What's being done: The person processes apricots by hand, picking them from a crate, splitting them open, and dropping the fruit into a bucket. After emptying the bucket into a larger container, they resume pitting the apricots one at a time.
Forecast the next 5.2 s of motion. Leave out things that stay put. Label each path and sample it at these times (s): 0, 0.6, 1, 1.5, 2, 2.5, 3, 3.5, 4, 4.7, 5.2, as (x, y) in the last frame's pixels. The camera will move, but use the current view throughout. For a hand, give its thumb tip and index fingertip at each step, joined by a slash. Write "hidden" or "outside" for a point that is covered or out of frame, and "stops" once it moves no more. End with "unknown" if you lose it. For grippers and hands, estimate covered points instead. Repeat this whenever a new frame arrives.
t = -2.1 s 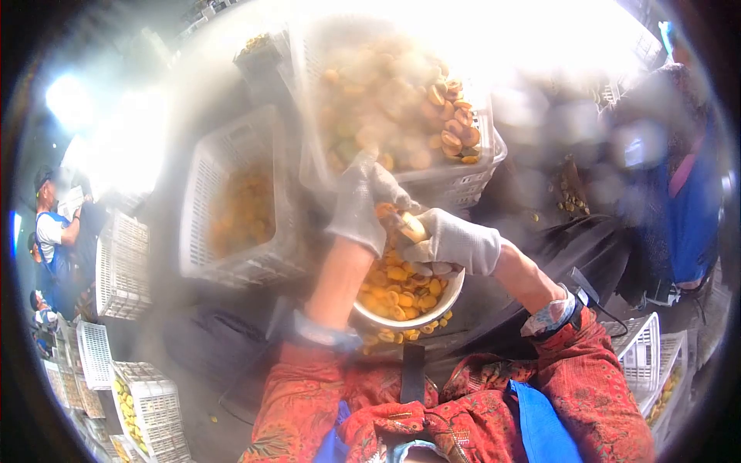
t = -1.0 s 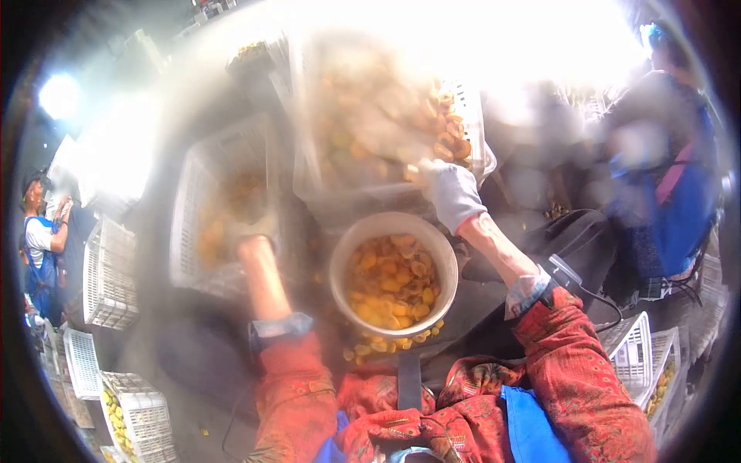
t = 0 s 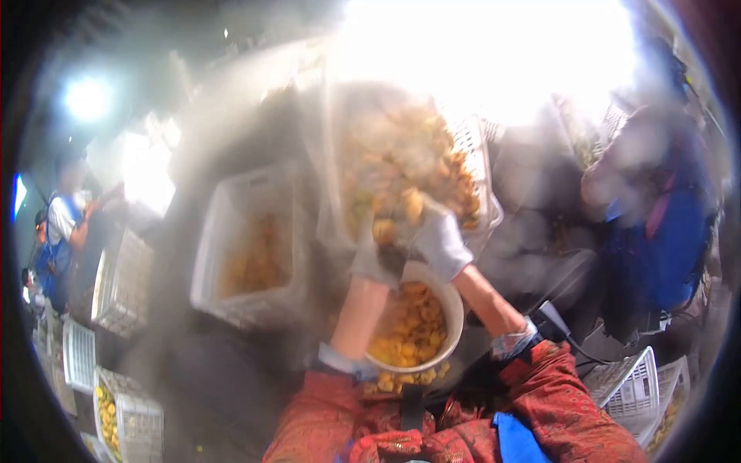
wooden-handled pitting knife: (413, 205) (390, 235) (384, 246) (392, 258) (401, 272) (404, 281) (405, 283) hidden hidden (401, 239) (399, 238)
apricot half: (384, 230) (373, 224) (369, 229) (384, 241) (389, 255) (388, 263) (387, 272) (265, 234) hidden hidden hidden
left hand: (370, 209)/(392, 205) (350, 198)/(375, 202) (354, 205)/(378, 211) (384, 213)/(395, 235) (372, 207)/(388, 223) (383, 206)/(384, 237) (384, 216)/(380, 237) (258, 221)/(266, 217) (343, 220)/(355, 216) (354, 200)/(374, 197) (350, 198)/(380, 199)
right hand: (400, 224)/(404, 209) (403, 253)/(401, 234) (391, 265)/(392, 247) (403, 282)/(407, 267) (402, 298)/(402, 295) (402, 299)/(400, 295) (403, 303)/(398, 296) (440, 293)/(439, 287) (422, 211)/(424, 206) (407, 257)/(405, 239) (403, 259)/(404, 239)

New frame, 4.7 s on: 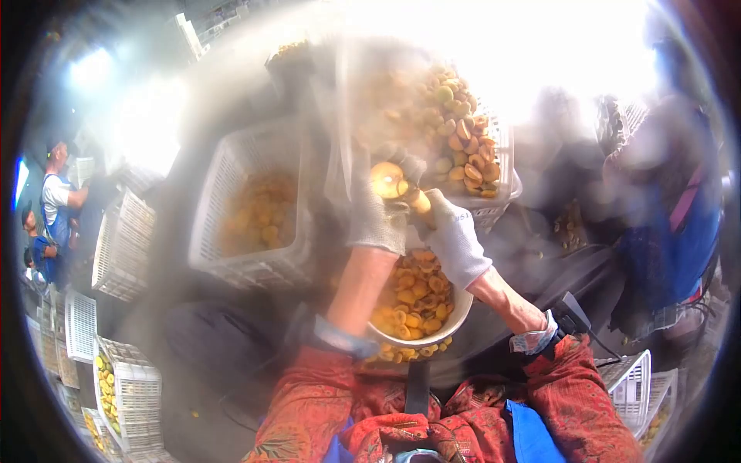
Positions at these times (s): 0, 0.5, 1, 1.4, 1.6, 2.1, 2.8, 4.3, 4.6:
wooden-handled pitting knife: (419, 201) (417, 200) (407, 207) (409, 214) (405, 220) (413, 230) (404, 252) hidden (414, 145)
apricot half: (387, 179) (389, 181) (387, 183) (395, 189) (395, 194) (396, 206) (397, 223) hidden hidden
apricot half: hidden hidden hidden hidden hidden hidden hidden (398, 161) (402, 186)
left hand: (369, 153)/(393, 151) (367, 149)/(400, 153) (382, 168)/(398, 163) (388, 166)/(404, 169) (396, 178)/(410, 182) (401, 191)/(402, 178) (408, 181)/(416, 177) (337, 173)/(347, 169) (377, 156)/(400, 150)
right hand: (424, 222)/(423, 201) (420, 223)/(423, 201) (404, 232)/(407, 217) (412, 238)/(421, 225) (402, 250)/(402, 247) (410, 249)/(411, 248) (401, 283)/(405, 284) (422, 170)/(425, 154) (402, 176)/(401, 153)

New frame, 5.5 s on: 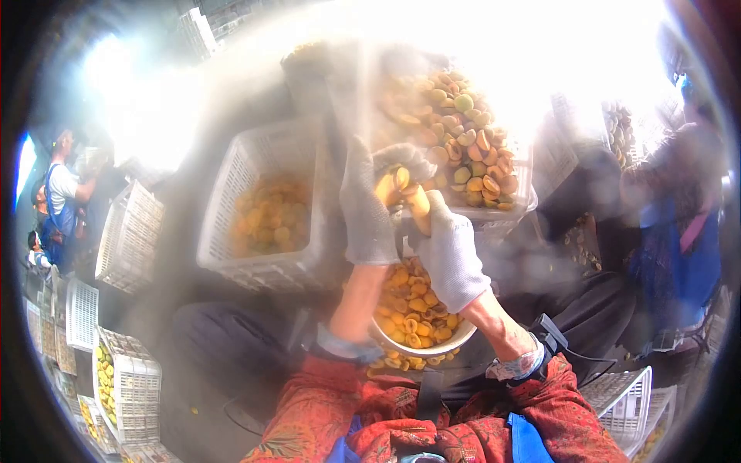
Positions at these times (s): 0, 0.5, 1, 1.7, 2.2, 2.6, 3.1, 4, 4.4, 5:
wooden-handled pitting knife: (418, 203) (414, 207) (426, 221) (457, 263) (461, 248) (445, 222) hidden hidden hidden hidden
apricot half: (390, 186) (387, 189) (404, 194) (418, 212) (428, 225) hidden hidden hidden hidden hidden
left hand: (357, 146)/(405, 151) (367, 156)/(404, 168) (391, 154)/(425, 177) (454, 191)/(460, 219) (418, 183)/(434, 188) (248, 208)/(256, 201) (264, 173)/(269, 167) (255, 180)/(255, 168) (275, 160)/(277, 156) (340, 170)/(354, 172)
right hand: (415, 232)/(421, 205) (416, 240)/(420, 208) (429, 258)/(429, 247) (452, 300)/(447, 293) (465, 268)/(448, 252) (465, 238)/(463, 233) unknown

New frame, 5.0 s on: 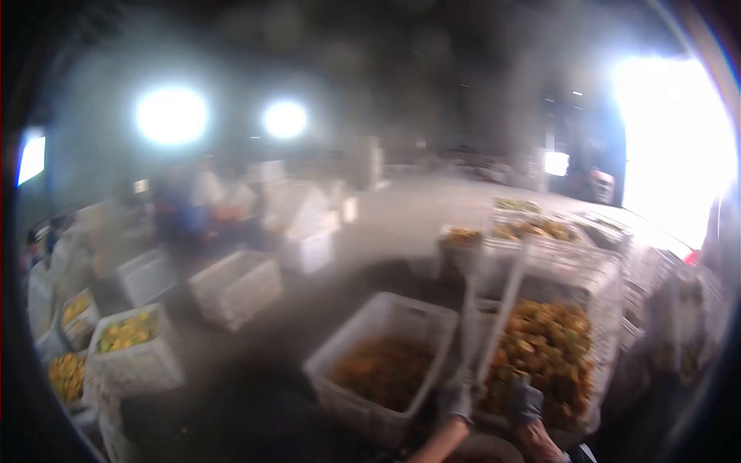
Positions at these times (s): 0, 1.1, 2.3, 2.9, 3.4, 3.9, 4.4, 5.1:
wooden-handled pitting knife: hidden (520, 396) (506, 401) (508, 408) (534, 423) (509, 439) (502, 450) (502, 389)
apricot half: hidden hidden (494, 386) (502, 391) (531, 403) (512, 421) (512, 425) hidden
left hand: (465, 371)/(473, 375) (482, 393)/(496, 392) (480, 365)/(503, 369) (492, 377)/(507, 378) (527, 377)/(542, 386) (515, 393)/(521, 419) (524, 398)/(524, 417) (428, 372)/(441, 364)
right hand: (513, 383)/(514, 386) (521, 403)/(524, 394) (503, 418)/(513, 405) (500, 423)/(507, 418) (518, 440)/(517, 432) (502, 443)/(500, 434) outside (505, 395)/(507, 391)

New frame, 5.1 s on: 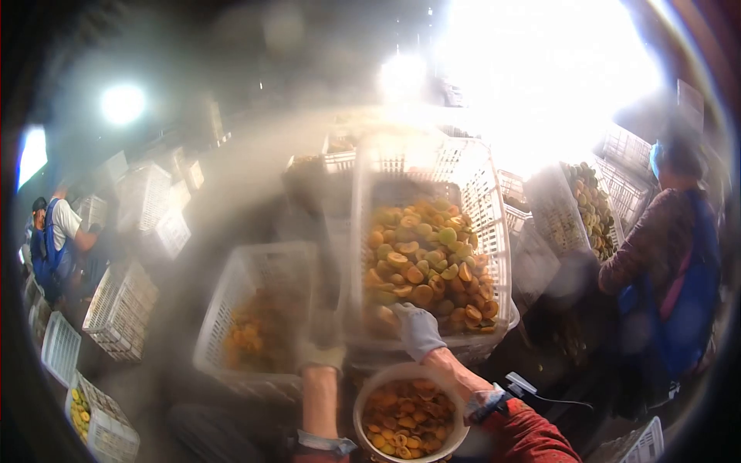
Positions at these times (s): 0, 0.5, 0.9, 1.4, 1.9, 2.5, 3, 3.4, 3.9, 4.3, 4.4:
wooden-handled pitting knife: (388, 315) (391, 315) (395, 316) (400, 317) (376, 341) (380, 349) (402, 366) (419, 358) (413, 390) (421, 401) (418, 395)
apricot half: hidden hidden hidden (360, 322) (350, 330) (356, 338) (383, 348) (402, 339) (399, 369) (319, 328) (268, 323)
left hand: (302, 321)/(310, 309) (333, 326)/(342, 317) (349, 328)/(361, 327) (345, 310)/(363, 301) (321, 305)/(356, 304) (337, 308)/(370, 314) (385, 328)/(399, 320) (382, 309)/(407, 306) (394, 331)/(414, 339) (303, 313)/(316, 303) (255, 318)/(271, 299)
right hand: (395, 321)/(395, 315) (383, 316)/(393, 308) (385, 322)/(391, 319) (381, 334)/(391, 314) (379, 360)/(385, 342) (383, 372)/(385, 350) (405, 384)/(402, 375) (411, 385)/(408, 373) (408, 413)/(407, 394) (430, 407)/(428, 394) (432, 400)/(433, 390)

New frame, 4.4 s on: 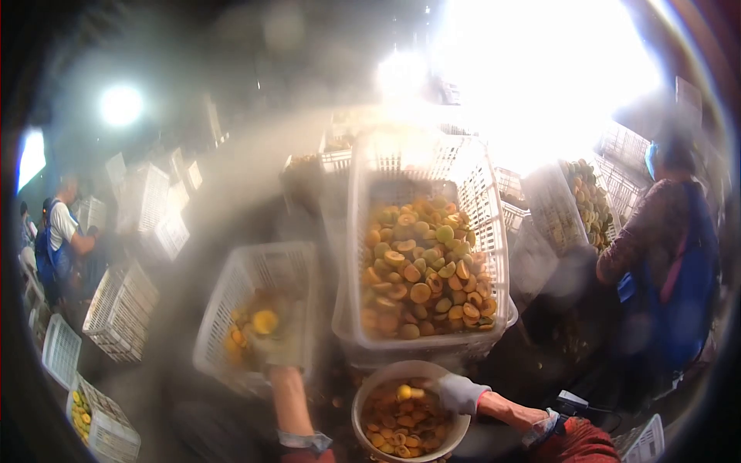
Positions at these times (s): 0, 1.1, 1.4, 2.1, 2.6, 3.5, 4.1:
wooden-handled pitting knife: (416, 394) (406, 317) (399, 341) (398, 335) (393, 335) (412, 374) (418, 378)
apricot half: hidden (368, 322) (367, 314) (376, 318) (373, 322) (380, 357) (351, 336)
left hand: (252, 317)/(269, 298) (353, 308)/(367, 301) (352, 302)/(368, 294) (358, 304)/(377, 293) (355, 309)/(373, 302) (368, 314)/(396, 341) (323, 309)/(335, 315)
right hand: (430, 398)/(431, 388) (389, 342)/(388, 332) (400, 367)/(402, 351) (401, 352)/(405, 334) (396, 362)/(404, 335) (405, 396)/(399, 382) (416, 399)/(406, 382)

